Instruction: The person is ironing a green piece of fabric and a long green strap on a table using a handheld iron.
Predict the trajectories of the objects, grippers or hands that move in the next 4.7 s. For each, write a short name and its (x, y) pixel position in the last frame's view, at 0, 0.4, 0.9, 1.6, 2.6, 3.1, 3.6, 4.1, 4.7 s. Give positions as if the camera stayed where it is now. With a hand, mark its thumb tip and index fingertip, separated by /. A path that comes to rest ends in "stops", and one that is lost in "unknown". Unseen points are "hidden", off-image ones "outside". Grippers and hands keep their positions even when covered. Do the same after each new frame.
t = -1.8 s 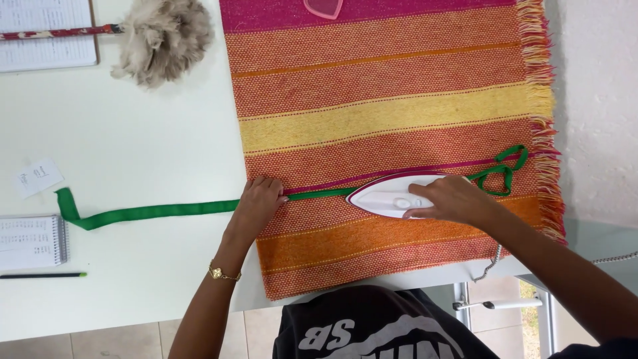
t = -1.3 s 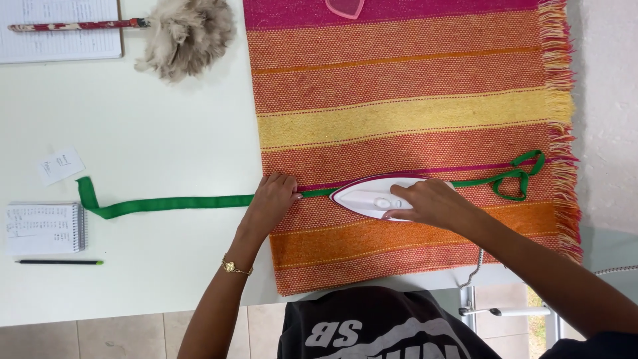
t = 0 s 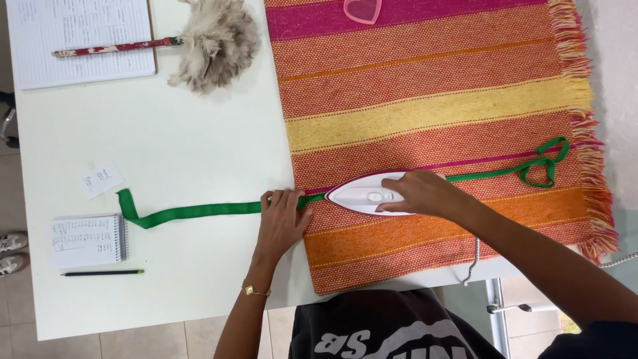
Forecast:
white and magenta iron: (384, 193) (383, 194) (382, 192) (372, 192) (359, 198) (356, 239) (365, 239) stops
long green fabric strap: (317, 197) (316, 199) (312, 199) (303, 201) (295, 203) (338, 195) (355, 192) (393, 182) (390, 179)
left hand: (306, 206)/(304, 195) (300, 207)/(301, 203) (294, 206)/(283, 211) (290, 207)/(280, 207) (289, 206)/(279, 204) (290, 206)/(280, 203) (313, 201)/(309, 198) (337, 192)/(338, 186) (336, 189)/(330, 189)
right hand: (383, 208)/(385, 191) (383, 207)/(385, 190) (383, 208)/(387, 191) (372, 209)/(372, 190) (354, 213)/(358, 194) (361, 248)/(360, 228) (435, 189)/(435, 179) (509, 175)/(507, 172) (510, 165)/(514, 164)

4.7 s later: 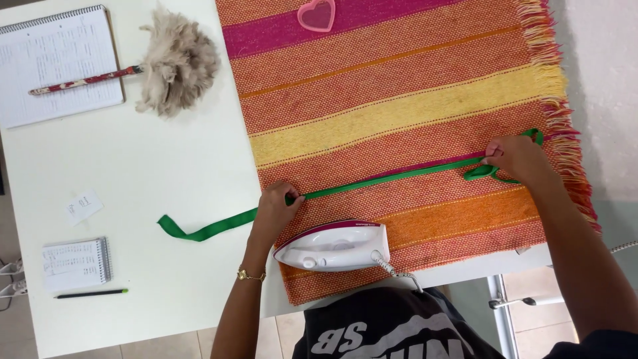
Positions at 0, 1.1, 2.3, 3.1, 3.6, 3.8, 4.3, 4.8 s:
white and magenta iron: (334, 246) (408, 192) (366, 191) (364, 192) (362, 193) (359, 193) (335, 196) (321, 197)
long green fabric strap: (359, 184) (338, 190) (304, 196) (296, 198) (295, 199) (291, 200) (402, 174) (390, 177)
left hand: (304, 199)/(297, 201) (302, 200)/(297, 198) (297, 198)/(290, 200) (262, 210)/(265, 207) (268, 209)/(259, 212) (267, 209)/(257, 214) (263, 210)/(253, 213) (260, 211)/(251, 213)
right hand: (484, 161)/(489, 159) (401, 211)/(408, 192) (355, 208)/(366, 193) (354, 207)/(364, 190) (353, 207)/(363, 188) (350, 207)/(360, 189) (324, 211)/(334, 193) (307, 212)/(321, 193)

